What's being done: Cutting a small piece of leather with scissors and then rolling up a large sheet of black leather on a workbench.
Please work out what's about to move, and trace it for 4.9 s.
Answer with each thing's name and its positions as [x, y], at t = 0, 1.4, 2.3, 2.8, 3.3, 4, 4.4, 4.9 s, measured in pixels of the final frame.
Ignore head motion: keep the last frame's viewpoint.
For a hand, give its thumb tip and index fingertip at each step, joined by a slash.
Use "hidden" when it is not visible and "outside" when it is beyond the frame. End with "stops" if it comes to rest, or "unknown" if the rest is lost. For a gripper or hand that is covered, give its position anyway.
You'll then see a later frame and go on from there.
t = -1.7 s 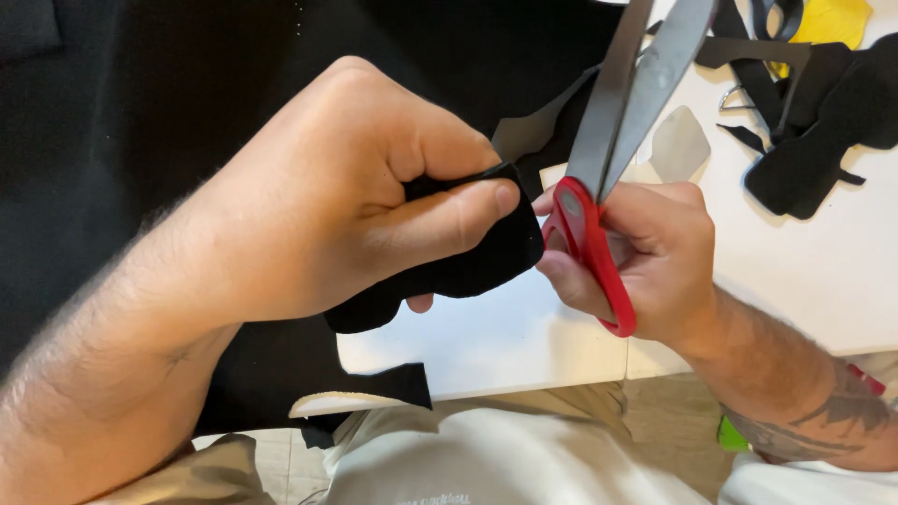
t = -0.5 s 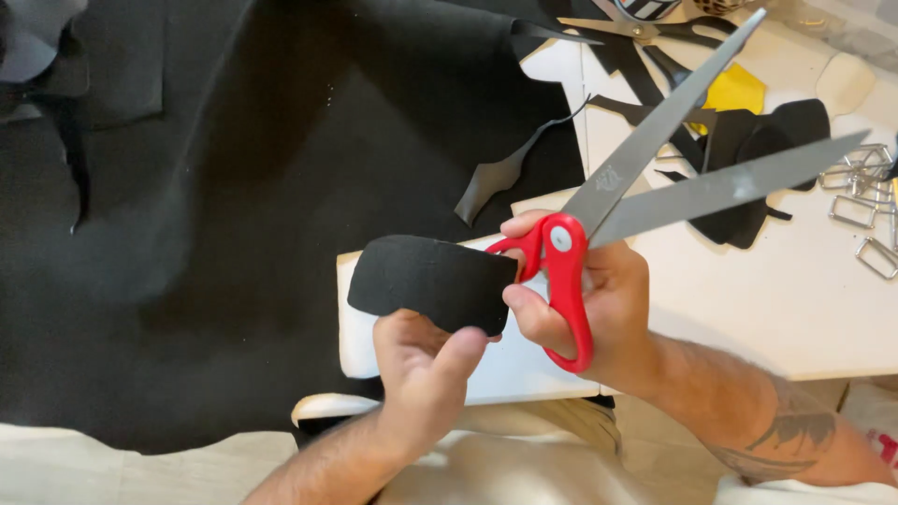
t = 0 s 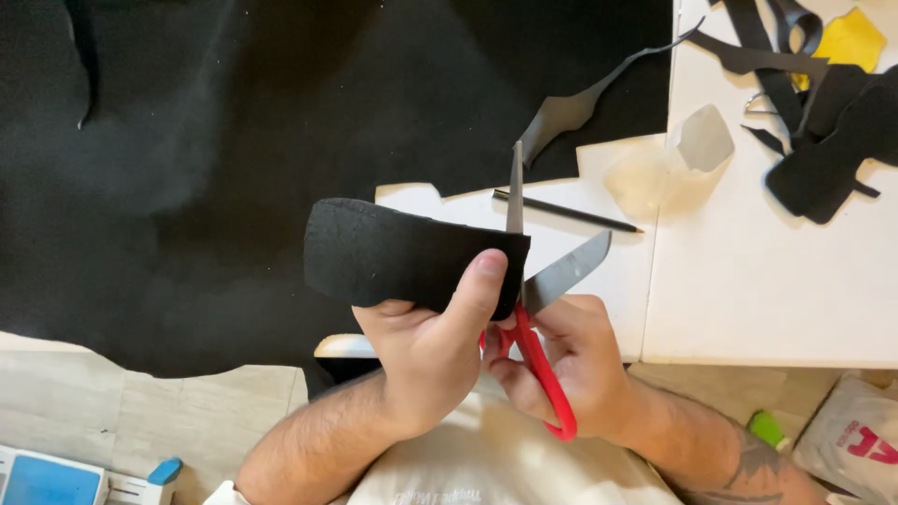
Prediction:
black bow-shaped leather piece: [414, 260] [376, 236] [380, 236] [384, 238] [371, 230] [355, 232] [367, 230] [378, 226]
left hand: [483, 261]/[486, 295] [456, 275]/[443, 280] [461, 265]/[453, 273] [470, 269]/[461, 279] [455, 279]/[443, 273] [450, 290]/[442, 269] [444, 260]/[416, 228] [461, 274]/[447, 275]
right hand: [510, 367]/[506, 339] [517, 355]/[505, 328] [501, 358]/[500, 330] [495, 349]/[505, 327] [512, 348]/[504, 319] [514, 361]/[498, 319] [512, 363]/[500, 331] [517, 367]/[501, 328]

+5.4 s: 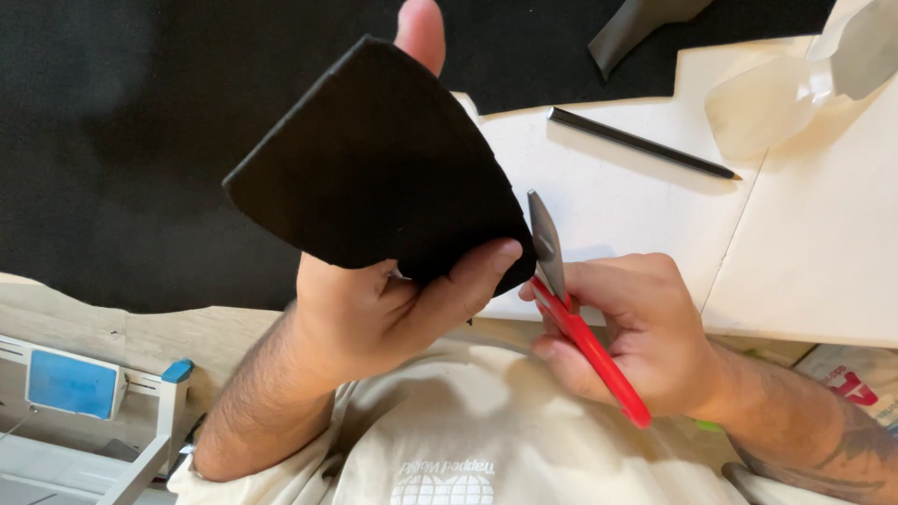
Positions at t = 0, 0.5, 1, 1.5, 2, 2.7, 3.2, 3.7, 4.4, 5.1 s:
black bow-shaped leather piece: [386, 175] [384, 171] [416, 153] [437, 155] [435, 155] [438, 163] [459, 167] [471, 167] [491, 171] [477, 183]
left hand: [492, 254]/[472, 243] [486, 267]/[458, 233] [485, 228]/[402, 294] [502, 239]/[421, 296] [496, 235]/[415, 295] [481, 236]/[416, 303] [486, 240]/[411, 302] [467, 271]/[467, 260] [482, 253]/[454, 284] [462, 247]/[419, 284]
right hand: [543, 350]/[535, 303] [542, 349]/[525, 305] [537, 358]/[532, 325] [535, 351]/[546, 328] [533, 338]/[543, 325] [531, 353]/[537, 328] [537, 329]/[540, 317] [532, 343]/[540, 328] [551, 343]/[537, 304] [543, 342]/[523, 292]

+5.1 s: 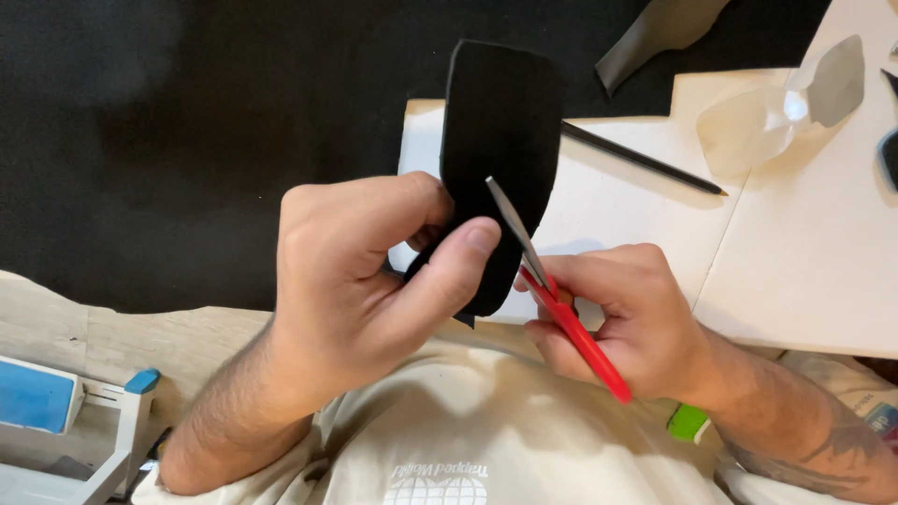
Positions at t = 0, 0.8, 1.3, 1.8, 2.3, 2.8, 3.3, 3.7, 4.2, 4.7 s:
red-handled scissors: [550, 292] [551, 294] [551, 296] [556, 307] [543, 295] [563, 286] [561, 300] [555, 249] [558, 246] [536, 255]
black bow-shaped leather piece: [494, 175] [484, 201] [489, 202] [482, 205] [490, 213] [505, 248] [511, 251] [513, 256] [522, 261] [501, 268]
left hand: [476, 235]/[434, 270] [483, 247]/[466, 276] [485, 245]/[469, 271] [483, 248]/[477, 259] [462, 251]/[468, 248] [482, 216]/[480, 235] [487, 228]/[486, 235] [485, 237]/[451, 287] [482, 240]/[474, 289] [465, 247]/[448, 294]
right hand: [541, 339]/[524, 289] [538, 345]/[541, 328] [533, 348]/[547, 328] [518, 339]/[523, 328] [526, 341]/[528, 325] [545, 369]/[542, 350] [535, 346]/[532, 328] [528, 359]/[531, 339] [515, 344]/[513, 323] [517, 348]/[512, 328]

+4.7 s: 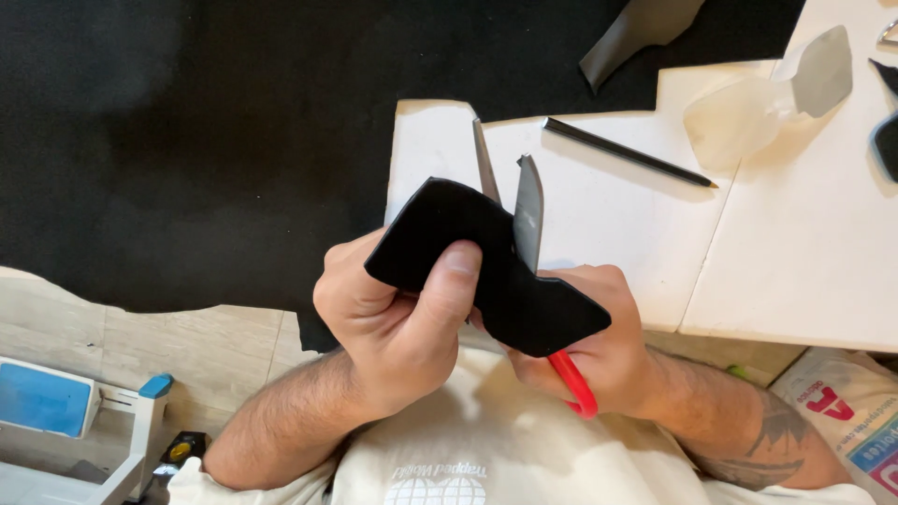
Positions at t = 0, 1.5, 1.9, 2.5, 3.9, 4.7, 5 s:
red-handled scissors: [530, 260] [536, 303] [538, 295] [536, 302] [546, 292] [548, 303] [547, 303]
black bow-shaped leather piece: [494, 274] [490, 286] [495, 298] [496, 296] [464, 328] [449, 305] [449, 303]
left hand: [459, 253]/[442, 300] [472, 240]/[463, 269] [491, 242]/[483, 241] [487, 249]/[482, 256] [481, 271]/[481, 274] [498, 315]/[483, 328] [494, 315]/[478, 328]
right hand: [513, 351]/[508, 332] [524, 354]/[517, 332] [520, 358]/[518, 312] [521, 347]/[514, 322] [537, 341]/[527, 308] [557, 361]/[532, 296] [552, 361]/[529, 297]

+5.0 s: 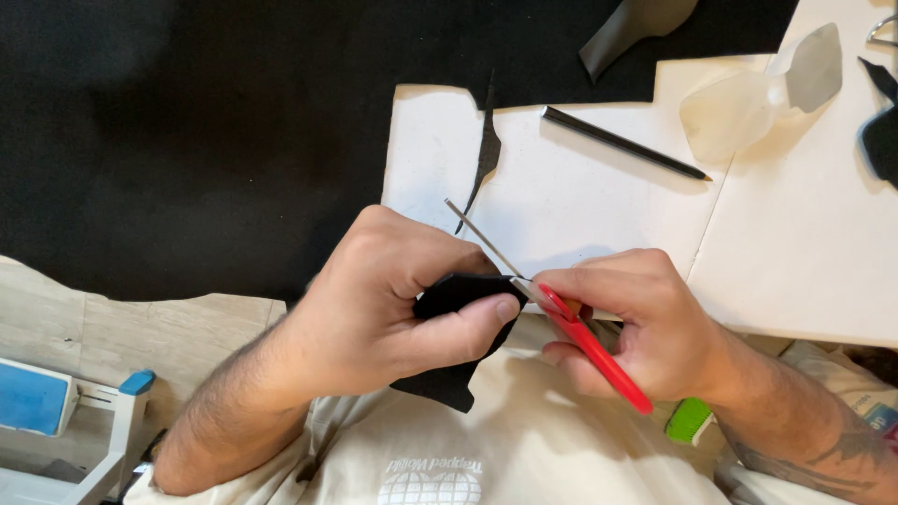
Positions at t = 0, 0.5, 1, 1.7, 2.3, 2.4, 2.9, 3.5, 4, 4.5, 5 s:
red-handled scissors: [550, 302] [550, 302] [619, 280] [831, 268] [846, 274] [869, 277] outside outside [823, 350] [623, 312] [619, 310]
black bow-shaped leather piece: [452, 300] [450, 301] [446, 295] [421, 213] [503, 228] [503, 228] [545, 251] [563, 250] [571, 269] [588, 327] [588, 320]
left hand: [500, 311]/[483, 324] [497, 311]/[482, 321] [486, 303]/[471, 322] [311, 123]/[431, 83] [575, 434]/[601, 396] [561, 431]/[572, 409] [513, 250]/[552, 203] [548, 287]/[595, 219] [576, 265]/[588, 259] [596, 335]/[603, 317] [589, 320]/[580, 327]
right hand: [554, 359]/[532, 295] [553, 356]/[531, 295] [596, 326]/[593, 267] [743, 314]/[766, 222] [762, 301]/[785, 225] [782, 302]/[806, 228] outside [867, 353]/outside [741, 354]/[785, 298] [604, 333]/[632, 278] [606, 325]/[633, 277]

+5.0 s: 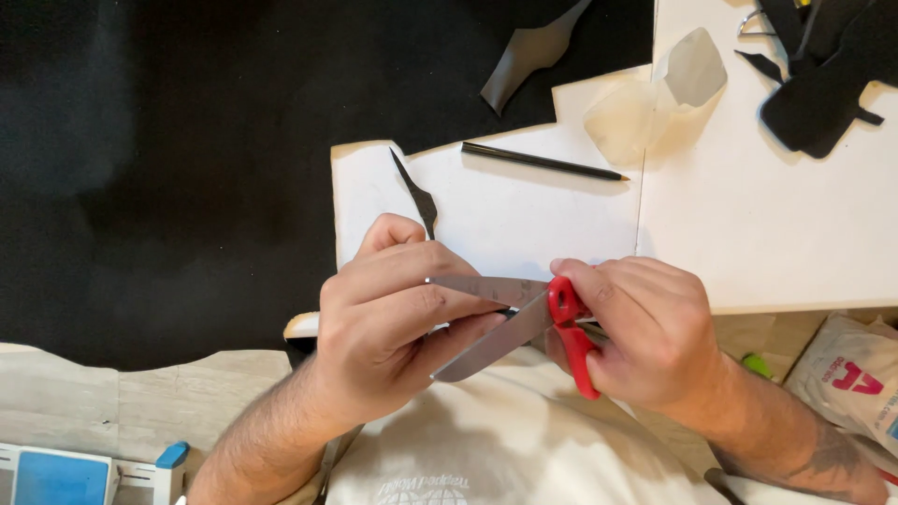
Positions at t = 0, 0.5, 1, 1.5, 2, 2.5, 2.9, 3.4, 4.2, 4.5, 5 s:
red-handled scissors: [558, 302] [559, 305] [561, 306] [628, 300] outside outside [840, 258] [867, 249] stops
black bow-shaped leather piece: [505, 313] [507, 318] [515, 338] [523, 332] [876, 209] [827, 136] [827, 136] [827, 136] [644, 345] [524, 261] [529, 258]
black bow-shaped leather piece: [828, 91] [828, 91] [828, 91] [828, 91] [828, 91] [828, 91] [828, 91] [828, 91] [828, 91] [828, 91] [765, 96]
left hand: [500, 313]/[490, 320] [501, 320]/[482, 330] [496, 320]/[478, 332] [519, 314]/[523, 306] [526, 350]/[533, 267] [529, 366]/[540, 325] [529, 352]/[540, 320] [529, 353]/[543, 325] [612, 396]/[630, 243] [537, 306]/[558, 246] [540, 299]/[557, 224]
right hand: [555, 318]/[560, 268] [551, 316]/[564, 271] [555, 320]/[566, 278] [574, 374]/[583, 277] outside [848, 204]/outside [865, 312]/[877, 236] outside [616, 371]/[636, 293] [879, 98]/outside [835, 195]/[879, 181]

